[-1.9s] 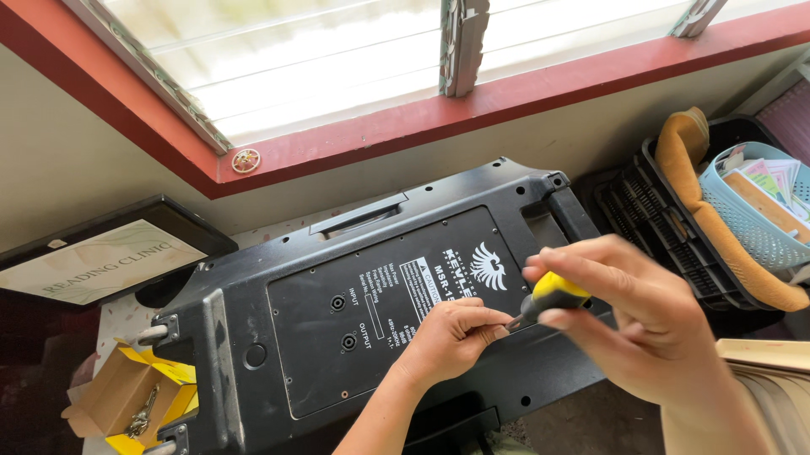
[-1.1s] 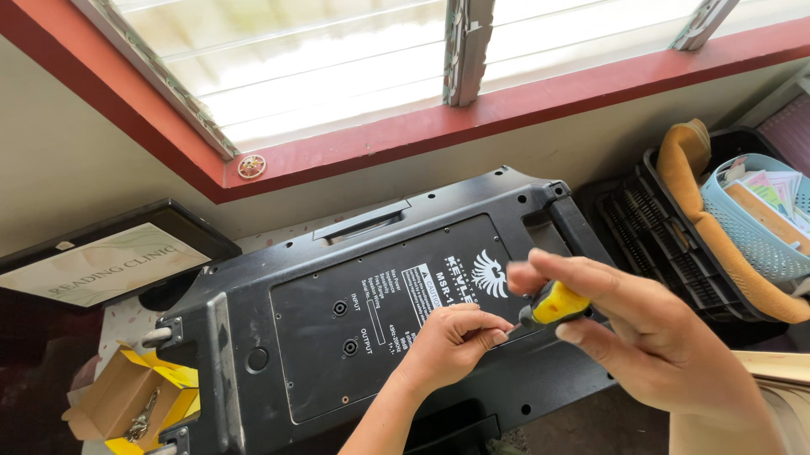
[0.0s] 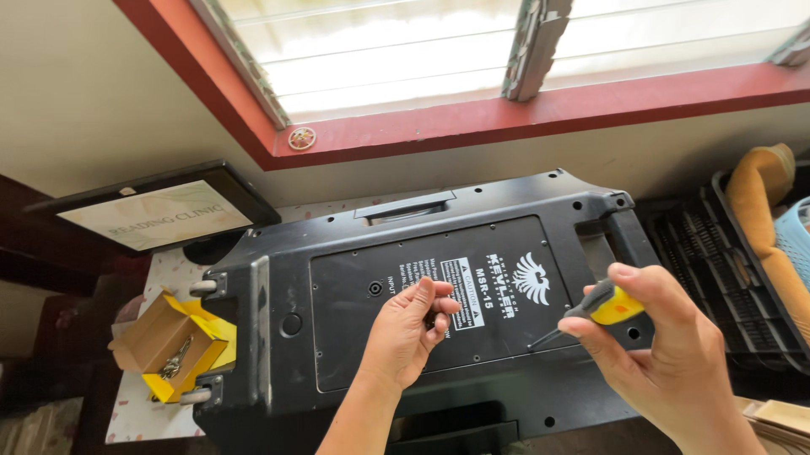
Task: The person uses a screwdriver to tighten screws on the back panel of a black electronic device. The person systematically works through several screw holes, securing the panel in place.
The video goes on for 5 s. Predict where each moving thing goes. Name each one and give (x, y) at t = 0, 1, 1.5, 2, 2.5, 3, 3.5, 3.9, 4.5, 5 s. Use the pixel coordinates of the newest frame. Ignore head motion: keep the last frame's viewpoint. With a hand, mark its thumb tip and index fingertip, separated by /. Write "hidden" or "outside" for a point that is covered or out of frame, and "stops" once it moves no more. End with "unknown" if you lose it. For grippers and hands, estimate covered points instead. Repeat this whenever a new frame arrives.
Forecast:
yellow and black screwdriver: (595, 308) (617, 265) (597, 266) (605, 266) (612, 268) (602, 255) (474, 155) (454, 146) (460, 160) (465, 145)
small metal screw: hidden (464, 324) (456, 323) (455, 320) (460, 316) (460, 307) (452, 232) (447, 233) hidden hidden
left hand: (429, 277)/(451, 291) (463, 330)/(455, 323) (464, 333)/(460, 323) (464, 335)/(458, 325) (466, 327)/(462, 319) (463, 316)/(462, 310) (437, 243)/(457, 224) (431, 242)/(451, 222) (468, 224)/(463, 224) (456, 222)/(456, 220)
right hand: (574, 332)/(624, 278) (593, 270)/(746, 195) (569, 276)/(708, 203) (586, 270)/(733, 206) (587, 276)/(738, 211) (564, 262)/(723, 202) (463, 181)/(492, 97) (445, 176)/(460, 97) (417, 191)/(486, 87) (457, 167)/(448, 78)

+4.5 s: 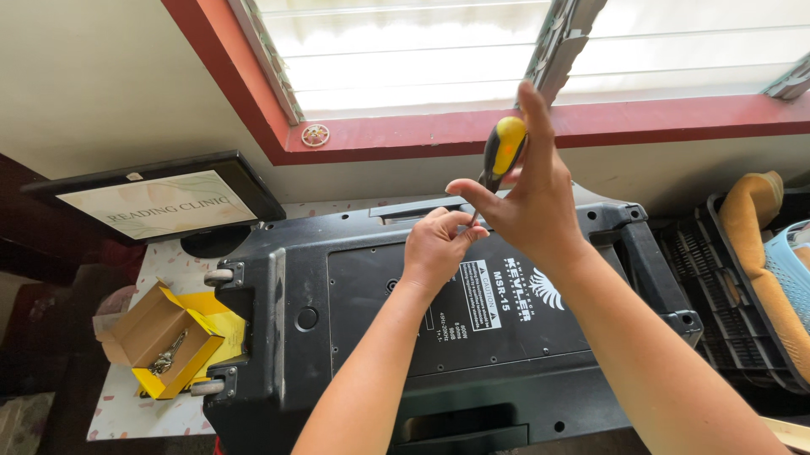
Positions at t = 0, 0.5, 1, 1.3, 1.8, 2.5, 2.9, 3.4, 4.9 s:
yellow and black screwdriver: (497, 162) (502, 147) (505, 149) (502, 149) (492, 146) (490, 144) (493, 145) (493, 145) (690, 254)
left hand: (486, 228)/(480, 229) (474, 226)/(473, 225) (468, 220)/(474, 220) (477, 225)/(470, 208) (472, 222)/(477, 218) (465, 218)/(474, 216) (468, 220)/(476, 218) (471, 218)/(474, 216) (495, 330)/(494, 321)
right hand: (450, 190)/(530, 92) (491, 169)/(492, 81) (465, 169)/(508, 88) (459, 174)/(506, 99) (485, 173)/(492, 84) (467, 166)/(487, 90) (457, 167)/(496, 94) (470, 164)/(502, 86) (638, 262)/outside

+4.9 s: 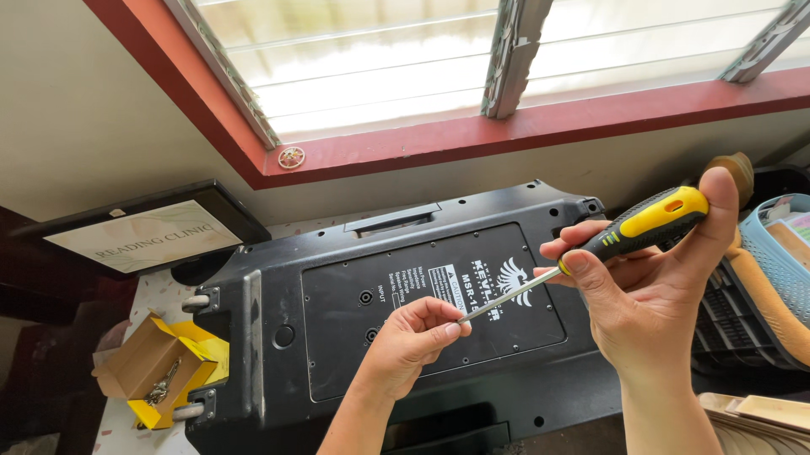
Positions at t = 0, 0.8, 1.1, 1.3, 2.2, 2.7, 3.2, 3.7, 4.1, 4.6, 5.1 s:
yellow and black screwdriver: (614, 240) (595, 245) (560, 268) (523, 276) (492, 301) (490, 324) (507, 317) (465, 276) (500, 324) (482, 329) (495, 325)
small metal screw: (461, 321) (473, 336) (473, 333) (472, 343) hidden hidden hidden hidden hidden hidden hidden
left hand: (461, 329)/(460, 320) (472, 346)/(469, 335) (474, 344)/(475, 323) (463, 347)/(478, 333) (446, 373)/(481, 337) (477, 368)/(485, 366) (478, 367)/(475, 345) (447, 362)/(479, 364) (478, 368)/(479, 354) (469, 358)/(480, 355) (473, 357)/(480, 355)
right hand: (573, 252)/(705, 181) (555, 258)/(670, 181) (518, 303)/(628, 219) (492, 314)/(559, 233) (469, 338)/(503, 271) (450, 357)/(498, 307) (465, 350)/(514, 267) (458, 362)/(462, 291) (460, 348)/(486, 287) (501, 346)/(468, 276) (481, 362)/(486, 290)

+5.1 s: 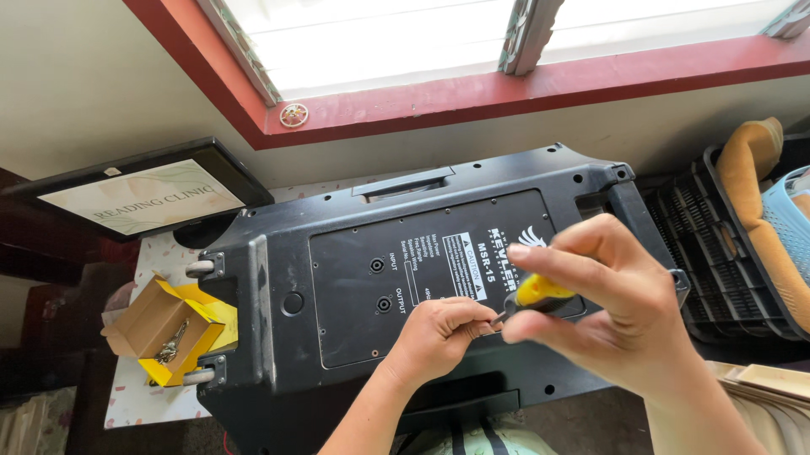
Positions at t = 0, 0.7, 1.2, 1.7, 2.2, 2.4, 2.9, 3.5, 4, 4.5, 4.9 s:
yellow and black screwdriver: (532, 294) (524, 303) (536, 287) (582, 251) (515, 248) (505, 249) (492, 271) (458, 281) (441, 292) (431, 308) (430, 326)
small metal screw: hidden hidden hidden hidden (415, 330) (420, 333) (427, 332) (434, 336) (431, 343) hidden hidden
left hand: (491, 325)/(498, 323) (453, 307)/(474, 281) (412, 286)/(420, 280) (394, 297)/(410, 294) (418, 337)/(413, 335) (428, 345)/(421, 338) (428, 340)/(429, 337) (435, 342)/(435, 338) (416, 345)/(434, 337) (441, 342)/(445, 332) (440, 342)/(439, 337)
right hand: (514, 333)/(523, 256) (536, 323)/(508, 259) (525, 323)/(555, 244) (558, 280)/(687, 190) (498, 275)/(581, 173) (481, 283)/(553, 178) (462, 312)/(526, 215) (447, 320)/(471, 234) (441, 326)/(442, 253) (418, 368)/(434, 291) (417, 370)/(404, 281)

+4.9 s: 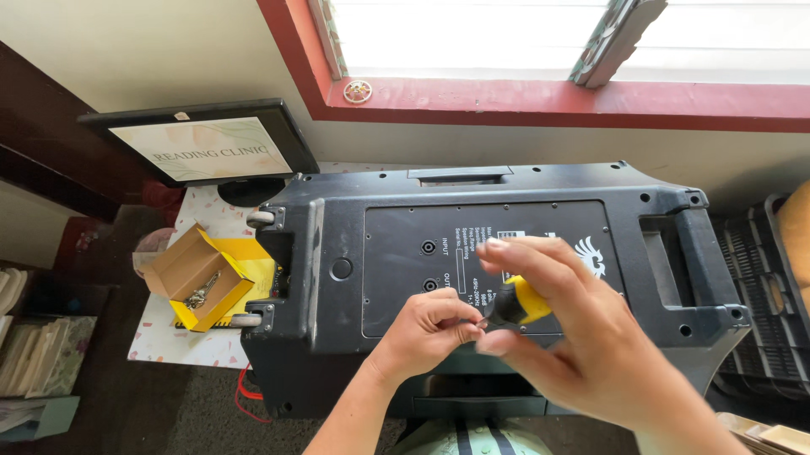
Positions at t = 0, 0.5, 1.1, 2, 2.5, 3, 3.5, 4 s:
yellow and black screwdriver: (513, 303) (516, 301) (507, 305) (508, 310) (512, 308) (506, 304) (511, 297) (587, 260)
left hand: (484, 331)/(483, 326) (478, 322)/(486, 321) (476, 323)/(484, 325) (477, 325)/(489, 322) (477, 321)/(487, 323) (410, 289)/(425, 254) (417, 263)/(431, 266) (427, 272)/(441, 269)
right hand: (491, 344)/(492, 255) (493, 332)/(504, 271) (488, 334)/(490, 273) (496, 338)/(489, 278) (530, 331)/(492, 265) (492, 320)/(492, 277) (495, 320)/(511, 262) (551, 293)/(661, 211)

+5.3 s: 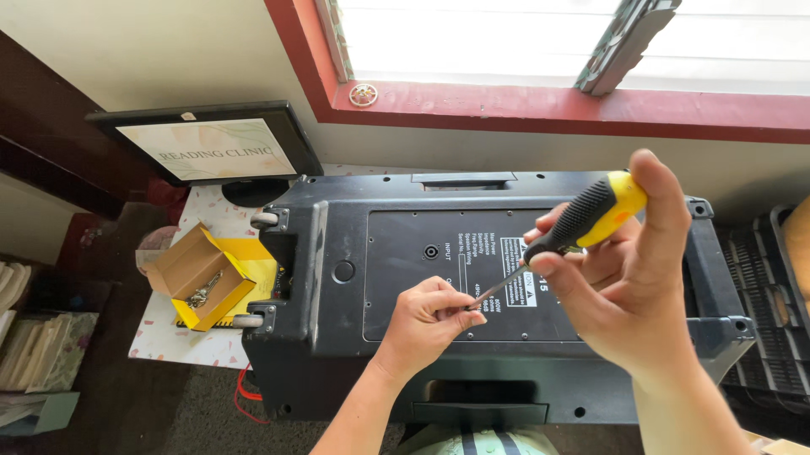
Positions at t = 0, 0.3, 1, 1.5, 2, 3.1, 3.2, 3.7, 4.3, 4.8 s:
yellow and black screwdriver: (572, 225) (543, 142) (493, 125) (474, 133) (498, 128) (499, 128) (503, 125) (493, 127) stops
small metal screw: (471, 306) (468, 223) (462, 211) hidden hidden hidden hidden hidden hidden hidden
left hand: (485, 321)/(479, 307) (476, 233)/(473, 229) (449, 223)/(466, 202) (466, 203)/(474, 200) (469, 201)/(471, 200) (470, 201)/(476, 203) stops
right hand: (542, 271)/(640, 166) (510, 184)/(584, 86) (468, 152)/(509, 75) (472, 157)/(482, 71) (452, 150)/(511, 64) (488, 155)/(511, 61) (484, 145)/(515, 57) (483, 154)/(495, 65) (471, 156)/(490, 66) (472, 152)/(496, 70)

